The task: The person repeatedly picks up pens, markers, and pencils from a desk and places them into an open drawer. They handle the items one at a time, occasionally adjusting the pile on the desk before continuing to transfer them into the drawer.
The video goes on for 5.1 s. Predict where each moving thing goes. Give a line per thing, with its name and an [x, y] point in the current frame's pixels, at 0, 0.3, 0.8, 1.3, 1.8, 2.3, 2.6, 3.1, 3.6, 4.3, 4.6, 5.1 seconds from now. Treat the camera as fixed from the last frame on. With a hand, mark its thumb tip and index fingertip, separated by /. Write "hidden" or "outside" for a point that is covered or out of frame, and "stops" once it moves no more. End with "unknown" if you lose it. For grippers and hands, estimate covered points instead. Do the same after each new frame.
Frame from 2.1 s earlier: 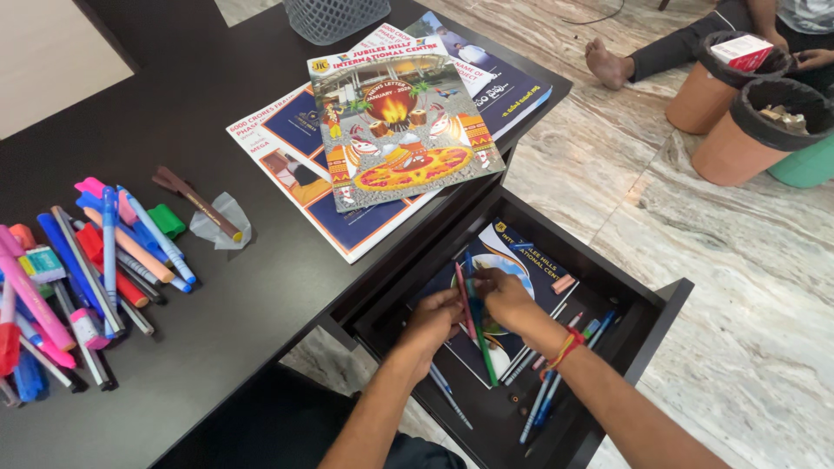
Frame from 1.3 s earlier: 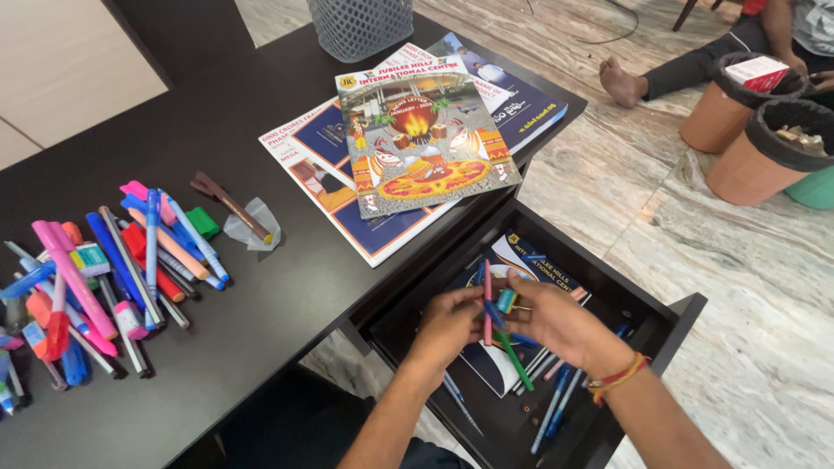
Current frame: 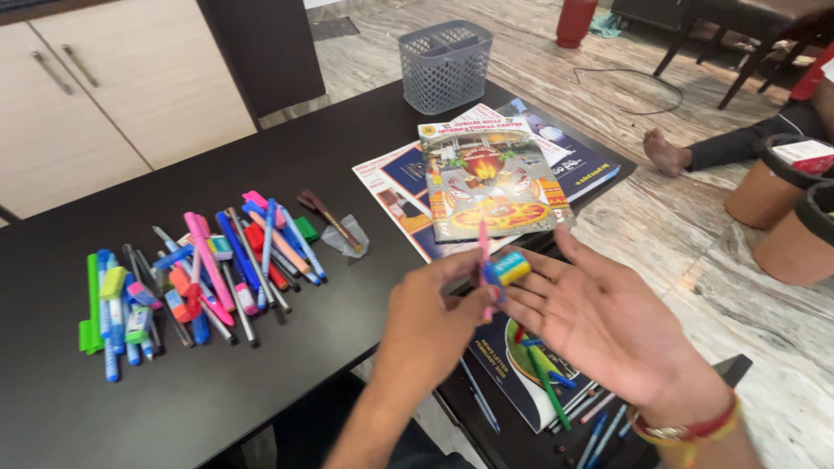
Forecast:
salmon pink sketch pen: [485, 267] [376, 240] [339, 233] [304, 225] stops
teal, yellow and red eraser box: [511, 268] [394, 232] [303, 222] [317, 227] stops
blue pen cap: [491, 278] [378, 241] [352, 247] [326, 252] stops
green sketch pen: [547, 387] [547, 387] [547, 387] [547, 387] [547, 387] [547, 387] [547, 387] [547, 387] [551, 390] [543, 384] [551, 357] [556, 299]
blue pen cap: [562, 380] [562, 380] [562, 380] [562, 380] [562, 380] [562, 380] [562, 380] [562, 380] [554, 382] [550, 371] [561, 345] [569, 290]
left hand: [493, 292]/[491, 259] [374, 254]/[367, 225] [279, 237]/[265, 217] [296, 234]/[285, 205] [340, 229]/[337, 204] [523, 296]/[526, 276] [539, 344]/[541, 330] [541, 375]/[533, 373] [557, 396]/[548, 389] [548, 390]/[544, 379] [558, 366]/[554, 349] [561, 314]/[559, 286]
right hand: [562, 227]/[497, 249] [421, 188]/[370, 225] [327, 166]/[302, 220] [362, 155]/[327, 206] [531, 172]/[469, 213] [620, 269]/[586, 286] [591, 329]/[586, 321] [573, 385]/[571, 369] [565, 394]/[561, 380] [555, 385]/[546, 376] [569, 358]/[557, 352] [583, 302]/[563, 293]

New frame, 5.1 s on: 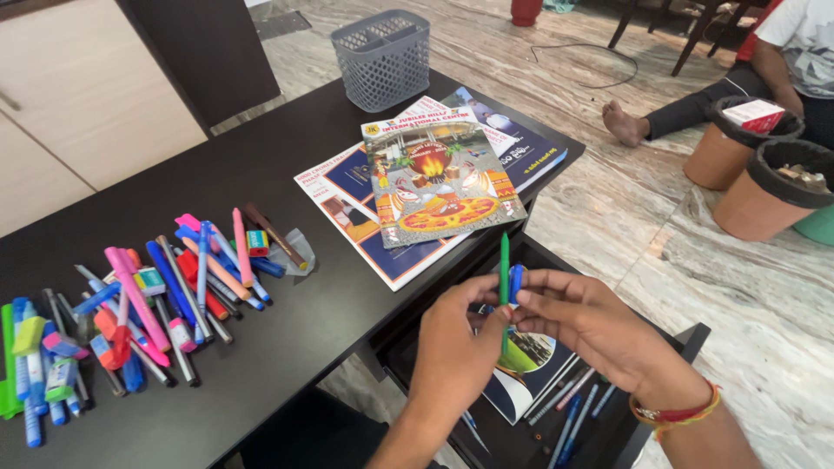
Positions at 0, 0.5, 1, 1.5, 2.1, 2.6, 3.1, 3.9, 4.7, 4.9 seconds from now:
green sketch pen: [504, 293] [336, 254] [195, 267] [204, 297] stops
blue pen cap: [516, 283] [335, 232] [186, 253] hidden hidden hidden hidden hidden hidden hidden
light blue striped pen: [452, 411] [452, 411] [452, 411] [452, 411] [452, 411] [452, 411] [452, 411] [459, 349] [160, 290] outside
left hand: [505, 311]/[503, 281] [326, 273]/[320, 233] [155, 284]/[145, 259] [149, 285]/[150, 262] [424, 326]/[429, 314] [469, 386]/[471, 366] [449, 371]/[454, 373] [439, 356]/[440, 349] [127, 358]/[124, 334] outside
right hand: [529, 295]/[512, 286] [344, 251]/[335, 248] [196, 256]/[201, 251] [249, 250]/[245, 241] [512, 308]/[501, 297] [524, 395]/[519, 366] [513, 388]/[511, 373] [494, 348]/[487, 333] [225, 316]/[215, 292] [107, 328]/[98, 302]

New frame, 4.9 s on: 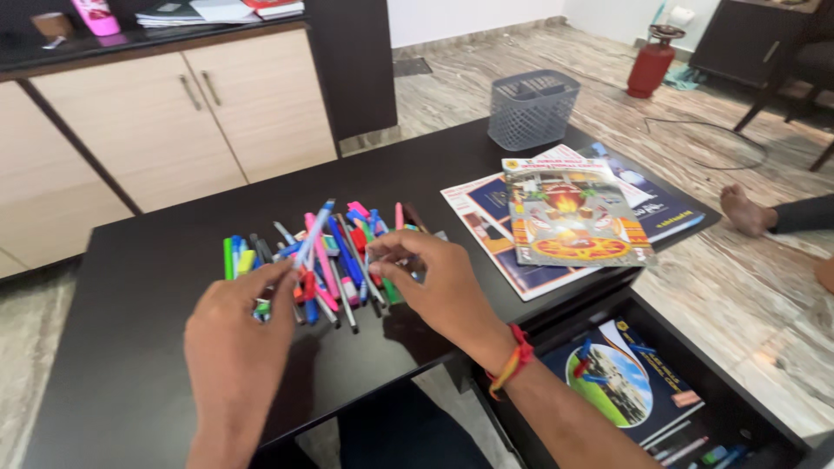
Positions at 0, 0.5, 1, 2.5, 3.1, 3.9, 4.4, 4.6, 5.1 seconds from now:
light blue striped pen: [313, 234] [254, 254] [282, 294] stops
striped pen with grey cap: [657, 445] [657, 445] [657, 445] [657, 445] [657, 445] [657, 445] [657, 445] [650, 449] [633, 459]
left hand: [291, 277]/[282, 262] [235, 290]/[220, 285] [263, 300]/[252, 293] [514, 250]/[507, 212] [627, 340]/[624, 310] [632, 438]/[633, 410] [624, 455]/[632, 426] [628, 456]/[635, 440] [645, 449]/[636, 453]
right hand: [375, 269]/[371, 249] [328, 247]/[323, 223] [334, 254]/[332, 241] [532, 268]/[540, 231] [645, 343]/[650, 322] [662, 456]/[662, 424] outside/[648, 428] outside/[645, 444] [646, 460]/[640, 441]

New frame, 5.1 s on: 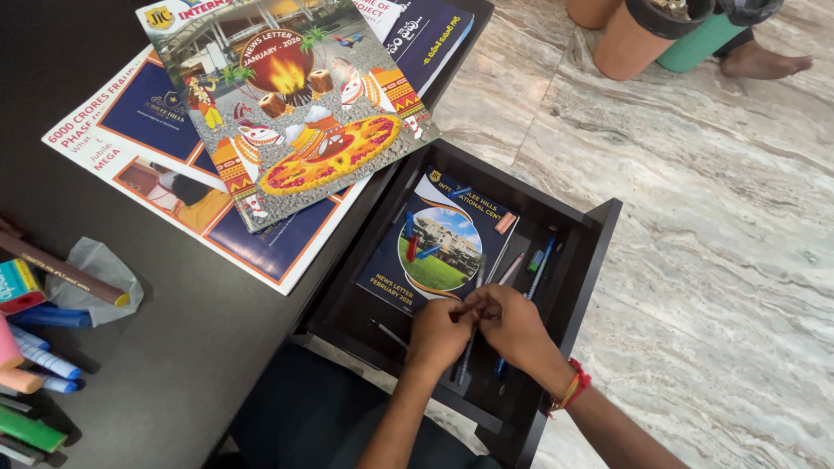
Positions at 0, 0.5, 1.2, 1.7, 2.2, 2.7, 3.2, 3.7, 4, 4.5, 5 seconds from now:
striped pen with grey cap: [472, 306] [473, 268] [475, 220] [336, 178] outside outside outside stops
striped pen with blue cap: [469, 345] [475, 326] [478, 300] [355, 285] [30, 402] outside outside stops
left hand: [476, 312]/[471, 315] [473, 301]/[473, 299] [465, 269]/[468, 258] [286, 268]/[310, 238] outside outside outside outside outside outside outside
right hand: [480, 321]/[471, 304] [483, 310]/[485, 286] [486, 277]/[485, 240] [329, 267]/[320, 211] outside outside outside outside outside outside [338, 360]/[324, 330]

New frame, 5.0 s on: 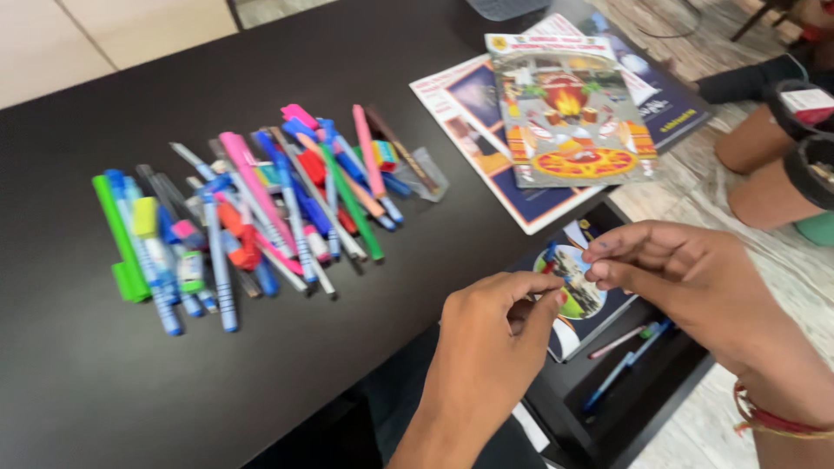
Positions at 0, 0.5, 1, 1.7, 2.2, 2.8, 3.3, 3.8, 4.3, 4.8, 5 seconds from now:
red pen cap: [555, 269] [555, 269] [558, 274] [571, 285] [580, 295] [606, 293] [594, 263] [380, 212] [231, 229] [238, 224] [238, 227]
translucent blue pen cap: hidden [570, 283] [570, 283] [575, 300] [578, 314] [625, 313] [631, 292] [433, 250] [279, 166] hidden hidden
left hand: [557, 298]/[557, 289] [579, 297]/[568, 278] [559, 278]/[555, 257] [570, 291]/[565, 274] [584, 298]/[577, 295] [613, 305]/[605, 298] [608, 291]/[597, 277] [375, 260]/[373, 246] [176, 257]/[200, 247] [180, 265]/[198, 243] [197, 263]/[216, 240]
right hand: [611, 274]/[597, 256] [617, 305]/[613, 291] [584, 297]/[595, 275] [571, 305]/[571, 282] [581, 325]/[576, 304] [643, 303]/[614, 294] [671, 275]/[620, 266] [495, 198]/[414, 216] [372, 125]/[303, 169] [404, 133]/[318, 162] [451, 155]/[359, 175]

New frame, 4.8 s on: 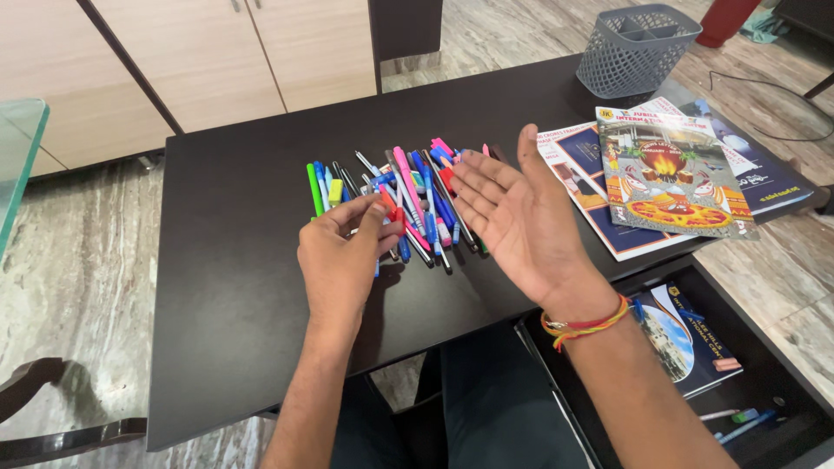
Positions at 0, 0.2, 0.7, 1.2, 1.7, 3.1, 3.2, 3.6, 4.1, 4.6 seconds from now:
grey striped pencil: hidden hidden hidden hidden hidden [715, 387] [698, 400] [687, 402] [703, 389] [701, 373]
left hand: [376, 203]/[381, 196] [387, 201]/[394, 195] [489, 210]/[502, 196] [647, 289]/[700, 281] [683, 352]/[733, 350] [697, 395]/[706, 386] [693, 398]/[701, 389] [694, 397]/[694, 393] [706, 383]/[711, 384] [708, 366]/[716, 367]
right hand: [539, 133]/[464, 159] [567, 149]/[492, 168] [718, 266]/[687, 264] [804, 352]/[776, 346] [759, 392]/[742, 388] [706, 408]/[703, 397] [705, 409]/[701, 397] [706, 408]/[696, 392] [726, 394]/[707, 383] [720, 378]/[704, 378]

